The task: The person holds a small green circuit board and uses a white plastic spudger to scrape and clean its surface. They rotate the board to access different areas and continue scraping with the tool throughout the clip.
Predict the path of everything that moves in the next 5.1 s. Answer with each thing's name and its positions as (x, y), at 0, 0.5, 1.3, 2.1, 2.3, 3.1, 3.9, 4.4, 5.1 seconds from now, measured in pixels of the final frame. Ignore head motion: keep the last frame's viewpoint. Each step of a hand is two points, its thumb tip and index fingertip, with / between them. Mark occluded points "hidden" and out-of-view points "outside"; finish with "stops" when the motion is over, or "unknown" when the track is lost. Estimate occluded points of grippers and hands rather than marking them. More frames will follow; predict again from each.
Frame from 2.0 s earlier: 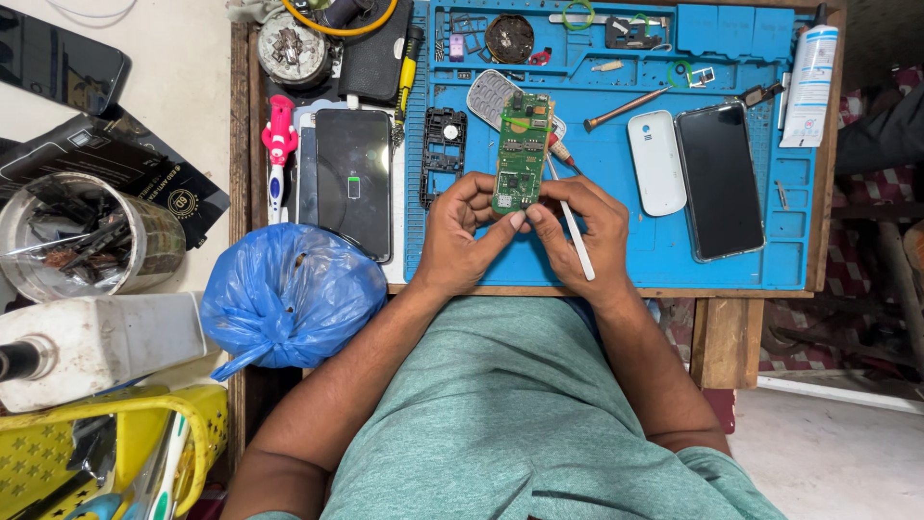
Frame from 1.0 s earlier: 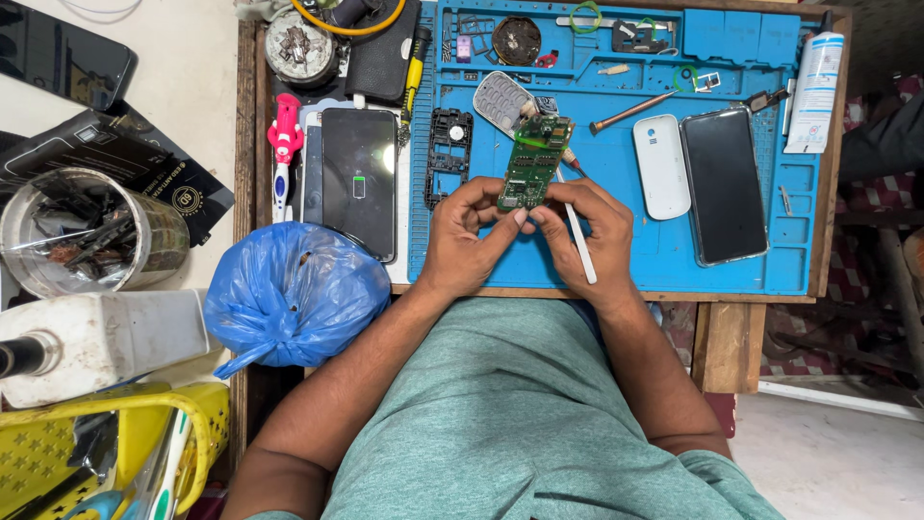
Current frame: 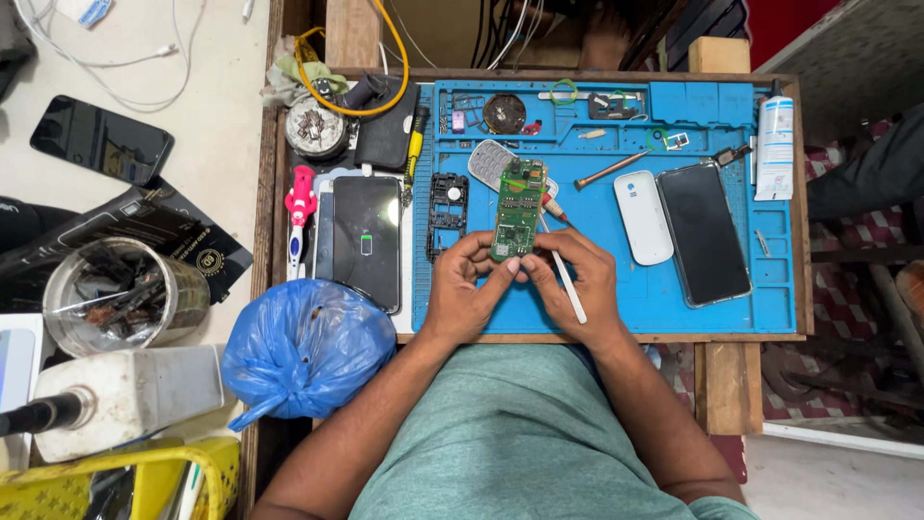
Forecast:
green circuit board: (518, 209) (525, 195) (531, 201) (533, 207) (530, 204) (524, 277) (524, 271) (510, 240) (521, 228)
silvery white tweezers: (562, 270) (562, 264) (560, 263) (564, 268) (627, 278) (582, 279) (602, 266) (590, 274) (586, 274)
left hand: (516, 263)/(517, 241) (511, 256)/(515, 236) (510, 249)/(519, 238) (512, 255)/(519, 237) (508, 249)/(516, 235) (510, 256)/(517, 250) (536, 278)/(532, 235) (522, 264)/(519, 233) (518, 262)/(482, 205)
right hand: (524, 257)/(529, 239) (531, 253)/(533, 242) (526, 248)/(530, 237) (533, 257)/(539, 243) (595, 236)/(600, 242) (541, 270)/(553, 263) (564, 257)/(576, 249) (555, 263)/(571, 253) (548, 268)/(571, 265)

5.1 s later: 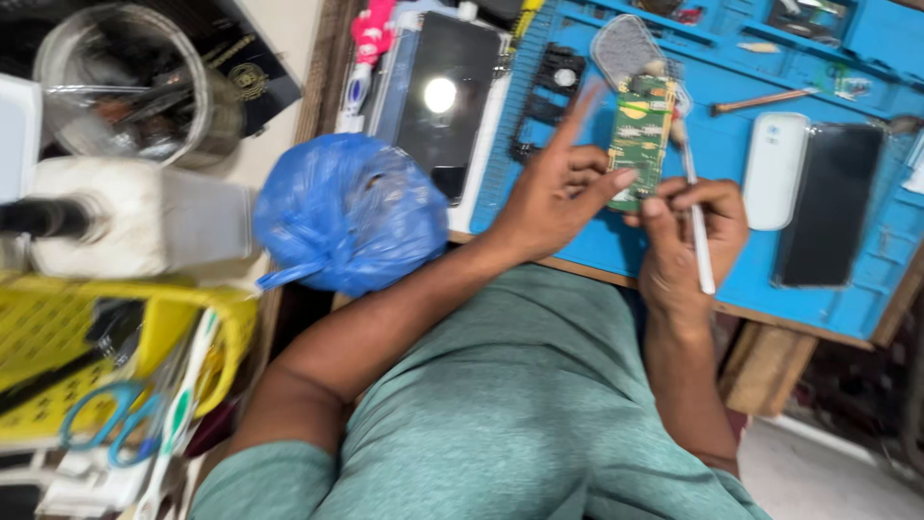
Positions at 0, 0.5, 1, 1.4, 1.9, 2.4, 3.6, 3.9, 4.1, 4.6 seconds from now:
silvery white tweezers: (696, 220) (721, 228) (767, 257) (740, 243) (723, 247) (721, 244) (683, 262) stops
left hand: (627, 185)/(601, 97) (630, 213)/(650, 141) (631, 215)/(646, 140) (633, 215)/(648, 141) (633, 213)/(649, 140) (633, 213)/(653, 138) (622, 209)/(646, 144) (625, 212)/(645, 147) (626, 211)/(643, 143) (624, 206)/(640, 135)
right hand: (650, 200)/(679, 204) (697, 207)/(708, 186) (733, 233)/(728, 202) (697, 221)/(709, 207) (687, 215)/(739, 194) (666, 214)/(721, 214) (633, 216)/(659, 223) (632, 223)/(659, 231) (638, 227)/(667, 229) (636, 224)/(664, 236)

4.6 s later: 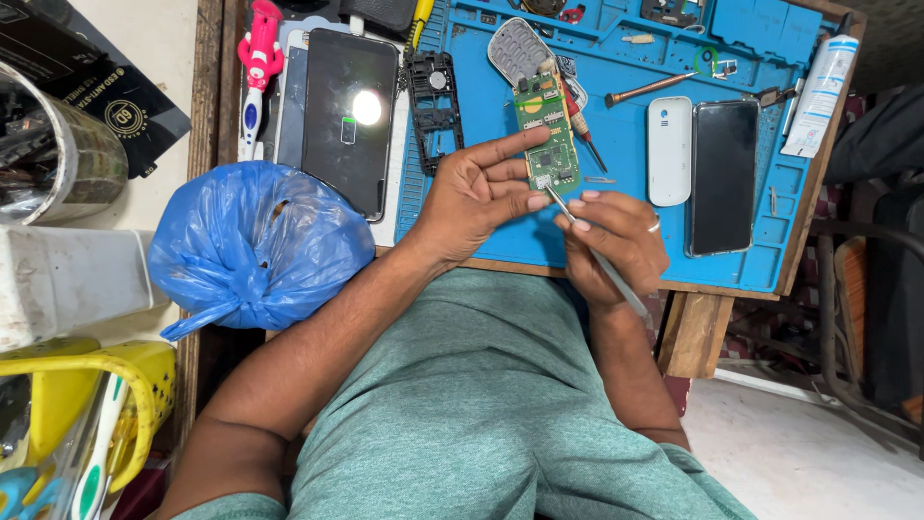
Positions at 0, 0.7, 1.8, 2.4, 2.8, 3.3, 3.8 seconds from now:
silvery white tweezers: (596, 251) (594, 229) (633, 233) (633, 230) (632, 230) (663, 219) (616, 146)
left hand: (540, 201)/(545, 132) (541, 196)/(545, 126) (542, 197)/(549, 133) (548, 202)/(548, 135) (547, 203)/(550, 139) (545, 200)/(524, 102) (538, 204)/(506, 91)
right hand: (553, 217)/(579, 225) (564, 211)/(585, 214) (608, 214)/(624, 209) (614, 206)/(627, 201) (611, 206)/(624, 201) (638, 192)/(686, 162) (613, 164)/(638, 146)

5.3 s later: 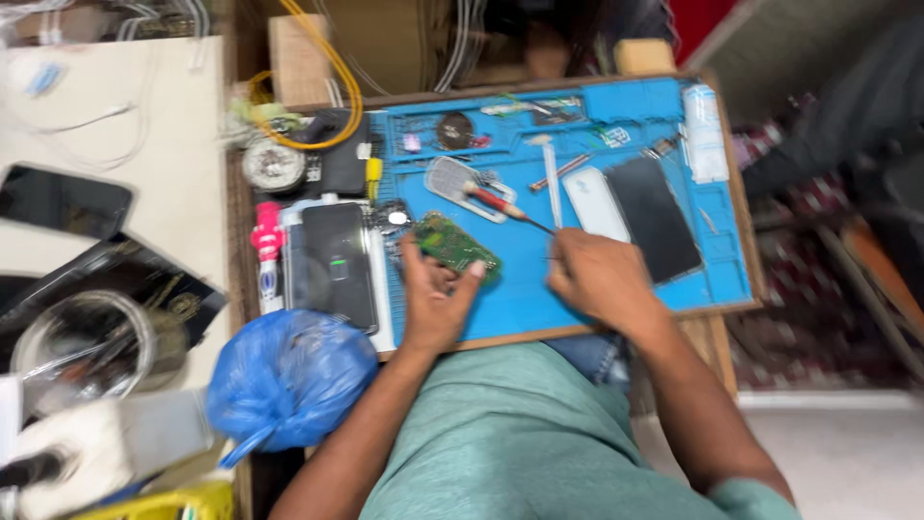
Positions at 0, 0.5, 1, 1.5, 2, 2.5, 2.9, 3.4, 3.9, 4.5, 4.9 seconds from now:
green circuit board: (456, 248) (399, 257) (451, 231) (480, 233) (488, 258) (496, 257) (515, 257) (506, 250) stops
white plastic bottle with black nozzle: (115, 445) (115, 445) (115, 445) (109, 399) (537, 166) (762, 215) (755, 212) (696, 98) (671, 87) (680, 88) (696, 91)
left hand: (478, 268)/(430, 221) (403, 280)/(354, 223) (477, 263)/(431, 204) (496, 263)/(476, 204) (501, 271)/(485, 228) (511, 284)/(502, 240) (527, 274)/(516, 235) (515, 276)/(498, 228) (513, 281)/(493, 229) (507, 274)/(494, 231) (509, 273)/(497, 232)
right hand: (556, 263)/(562, 250) (560, 189)/(561, 178) (123, 474)/outside (77, 510)/outside (567, 263)/(587, 118) (762, 249)/(854, 201) (747, 206)/(853, 165) (689, 131)/(765, 85) (659, 128)/(752, 80) (645, 131)/(713, 88) (646, 132)/(741, 92)

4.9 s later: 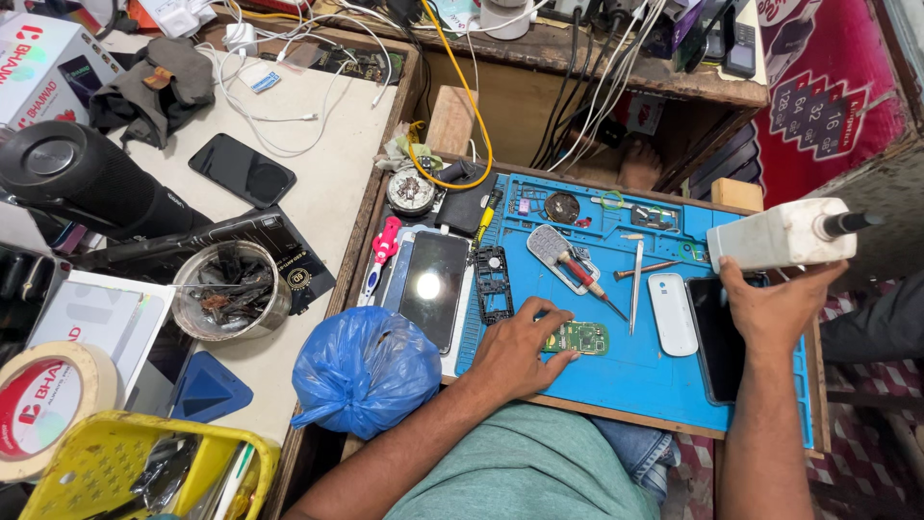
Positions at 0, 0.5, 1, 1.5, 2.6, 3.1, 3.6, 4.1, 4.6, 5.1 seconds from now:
white plastic bottle with black nozzle: (780, 240) (782, 243) (783, 260) (773, 289) (755, 293) stops
left hand: (576, 357)/(571, 318) (574, 355)/(569, 316) (575, 354)/(570, 315) (574, 351)/(571, 312) (569, 355)/(564, 316) (568, 350)/(568, 313) (577, 357)/(572, 314) (571, 354)/(575, 315) (578, 355)/(577, 335) (568, 367)/(581, 338)
right hand: (726, 265)/(825, 248) (725, 266)/(828, 244) (737, 277)/(821, 257) (747, 310)/(810, 287) outside/(452, 514) (397, 354)/(369, 343) (377, 369)/(384, 350) (379, 372)/(383, 358) (401, 368)/(385, 361) (401, 365)/(408, 361)

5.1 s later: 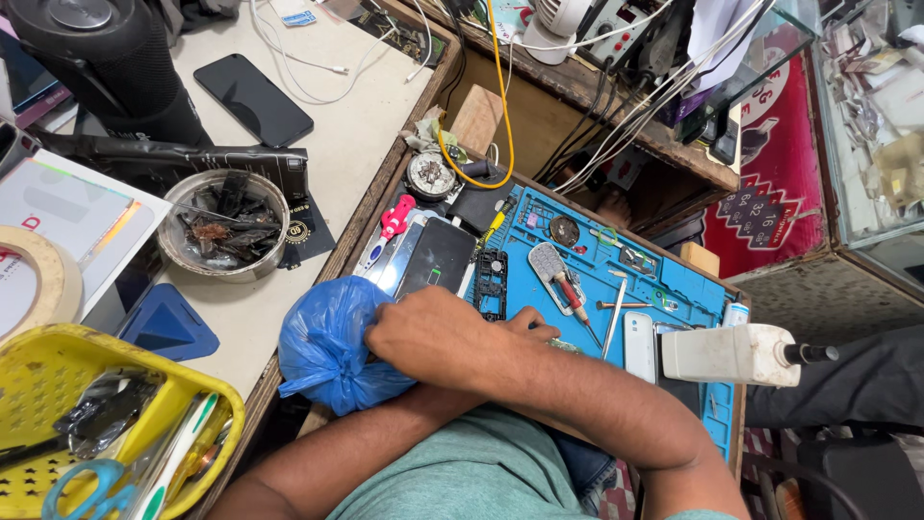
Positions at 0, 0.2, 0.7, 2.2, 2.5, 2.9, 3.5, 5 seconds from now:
knotted blue plastic bag: (348, 344) (349, 344) (346, 342) (329, 341) (326, 339) (323, 339) (332, 333) (335, 335)
left hand: (543, 382)/(560, 358) (541, 381)/(561, 355) (542, 379)/(561, 352) (541, 372)/(548, 334) (544, 374)/(549, 332) (536, 379)/(544, 342) (539, 383)/(548, 345) (538, 378)/(542, 338)
right hand: (394, 342)/(399, 339) (396, 339)/(398, 334) (395, 344)/(378, 336) (362, 345)/(354, 325) (356, 355)/(346, 330) (348, 337)/(347, 310) (354, 322)/(365, 299) (404, 309)/(401, 286)

